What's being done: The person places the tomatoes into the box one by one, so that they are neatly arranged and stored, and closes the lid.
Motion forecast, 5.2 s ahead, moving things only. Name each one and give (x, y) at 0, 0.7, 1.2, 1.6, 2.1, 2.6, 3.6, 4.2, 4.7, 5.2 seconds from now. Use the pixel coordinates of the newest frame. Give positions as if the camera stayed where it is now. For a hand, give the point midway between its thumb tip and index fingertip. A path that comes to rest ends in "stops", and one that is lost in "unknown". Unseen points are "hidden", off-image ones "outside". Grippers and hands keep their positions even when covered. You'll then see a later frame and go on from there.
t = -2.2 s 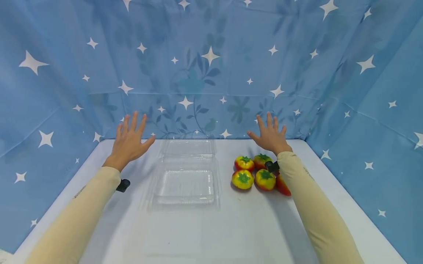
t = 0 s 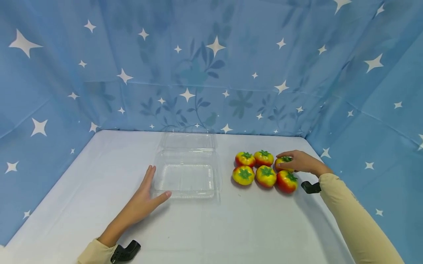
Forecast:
red and yellow tomato: (284, 164) (284, 162) (285, 148) (270, 139) (243, 138) (220, 140) (173, 156) (170, 166) stops
right hand: (280, 164) (285, 161) (284, 143) (272, 134) (245, 133) (222, 135) (175, 153) (171, 163) stops

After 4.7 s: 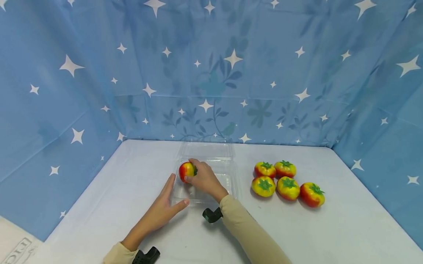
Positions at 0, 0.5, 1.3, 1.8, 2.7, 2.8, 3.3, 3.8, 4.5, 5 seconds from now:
red and yellow tomato: (312, 195) (312, 195) (312, 195) (312, 195) (312, 195) (312, 195) (312, 195) (313, 194) (317, 191) (324, 188)
right hand: (190, 170) (192, 170) (200, 159) (230, 159) (293, 169) (299, 170) (312, 177) (309, 190) (314, 185) (322, 177)

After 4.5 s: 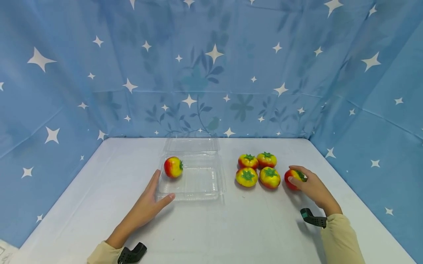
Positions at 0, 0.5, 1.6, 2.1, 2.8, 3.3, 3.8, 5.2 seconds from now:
red and yellow tomato: (295, 179) (300, 176) (254, 150) (215, 150) (181, 171) (173, 181) stops
right hand: (292, 174) (299, 166) (255, 147) (218, 148) (182, 169) (174, 179) stops

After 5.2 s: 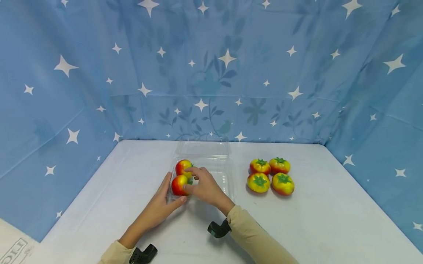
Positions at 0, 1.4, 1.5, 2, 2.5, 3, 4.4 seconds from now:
right hand: (186, 180) (237, 147) (242, 146) (263, 146) (277, 151) (280, 159) (283, 159)

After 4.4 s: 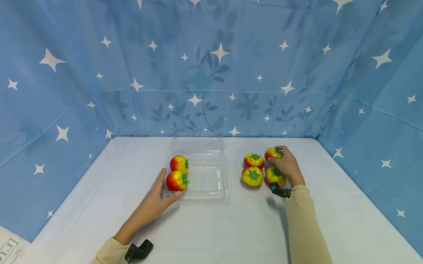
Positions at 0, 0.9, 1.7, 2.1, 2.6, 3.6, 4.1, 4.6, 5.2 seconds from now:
red and yellow tomato: (274, 155) (259, 145) (242, 147) (231, 149) (215, 155) (199, 167) (198, 167) stops
right hand: (276, 154) (263, 143) (246, 143) (233, 145) (217, 152) (200, 164) (199, 164) stops

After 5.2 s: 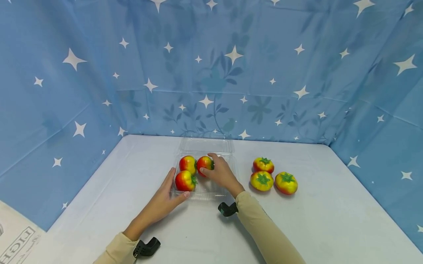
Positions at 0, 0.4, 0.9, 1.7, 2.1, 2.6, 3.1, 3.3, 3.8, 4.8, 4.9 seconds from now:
red and yellow tomato: (286, 183) (286, 183) (286, 183) (286, 183) (286, 183) (286, 183) (286, 183) (286, 183) (286, 185) (291, 174) (291, 174)
right hand: (207, 163) (207, 163) (213, 158) (245, 157) (271, 160) (282, 165) (287, 171) (285, 175) (285, 178) (289, 168) (289, 168)

